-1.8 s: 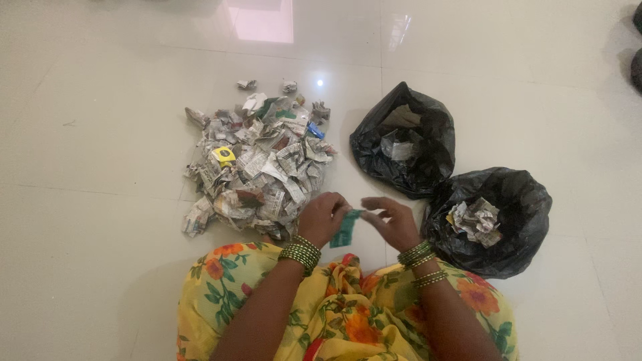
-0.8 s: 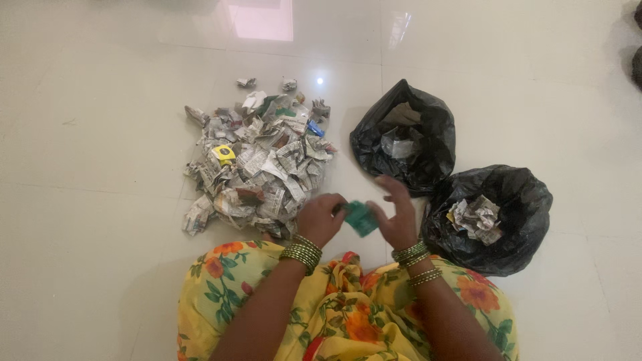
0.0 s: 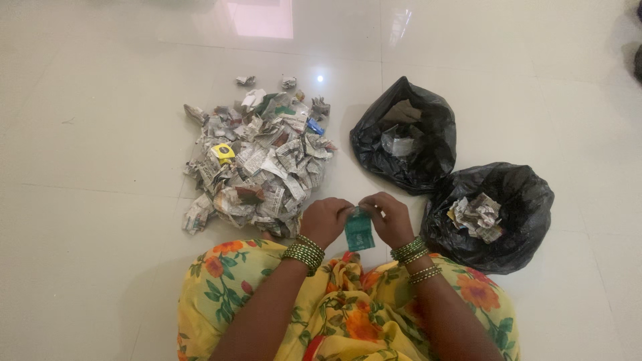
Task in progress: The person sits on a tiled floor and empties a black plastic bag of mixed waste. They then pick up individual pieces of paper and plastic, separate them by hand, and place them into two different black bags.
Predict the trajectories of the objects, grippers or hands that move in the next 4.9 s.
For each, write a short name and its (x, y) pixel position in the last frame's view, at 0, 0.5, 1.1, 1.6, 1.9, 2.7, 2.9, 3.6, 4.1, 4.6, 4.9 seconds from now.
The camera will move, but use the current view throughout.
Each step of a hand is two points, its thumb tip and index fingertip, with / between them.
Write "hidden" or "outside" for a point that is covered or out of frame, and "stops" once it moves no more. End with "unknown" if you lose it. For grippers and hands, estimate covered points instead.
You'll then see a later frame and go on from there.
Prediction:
teal plastic wrapper: (359, 229) (365, 221) (357, 225) (355, 225) (353, 225) (355, 198) (356, 213) (358, 224) (352, 221) (354, 219) (365, 203)
left hand: (351, 210)/(350, 209) (347, 203)/(342, 200) (352, 207)/(349, 207) (352, 208)/(349, 207) (356, 214)/(352, 208) (340, 194)/(337, 192) (348, 205)/(345, 200) (354, 209)/(351, 205) (353, 206)/(353, 201) (357, 212)/(353, 206) (356, 212)/(351, 208)
right hand: (365, 207)/(363, 203) (374, 200)/(373, 197) (365, 206)/(363, 201) (367, 206)/(366, 200) (364, 208)/(361, 202) (374, 203)/(378, 192) (364, 209)/(367, 191) (366, 206)/(368, 200) (369, 204)/(372, 199) (369, 204)/(370, 199) (387, 193)/(389, 189)

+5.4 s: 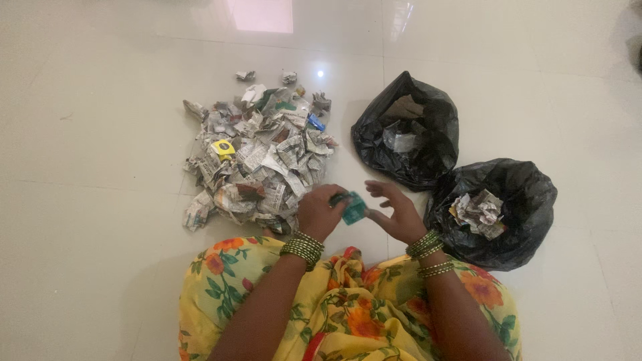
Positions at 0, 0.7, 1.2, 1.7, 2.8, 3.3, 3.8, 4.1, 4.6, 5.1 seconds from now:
teal plastic wrapper: (352, 207) (358, 212) (359, 190) (360, 215) (363, 194) (364, 193) (365, 195) (364, 197) (366, 196) (366, 190)
left hand: (350, 199)/(345, 195) (359, 210)/(354, 204) (347, 194)/(343, 190) (354, 208)/(351, 202) (344, 191)/(341, 188) (343, 193)/(342, 185) (344, 195)/(346, 187) (345, 196)/(346, 187) (342, 194)/(347, 187) (342, 189)/(340, 177)
right hand: (366, 212)/(368, 190) (375, 198)/(374, 194) (383, 196)/(382, 193) (359, 211)/(358, 197) (386, 194)/(387, 183) (389, 192)/(388, 186) stops

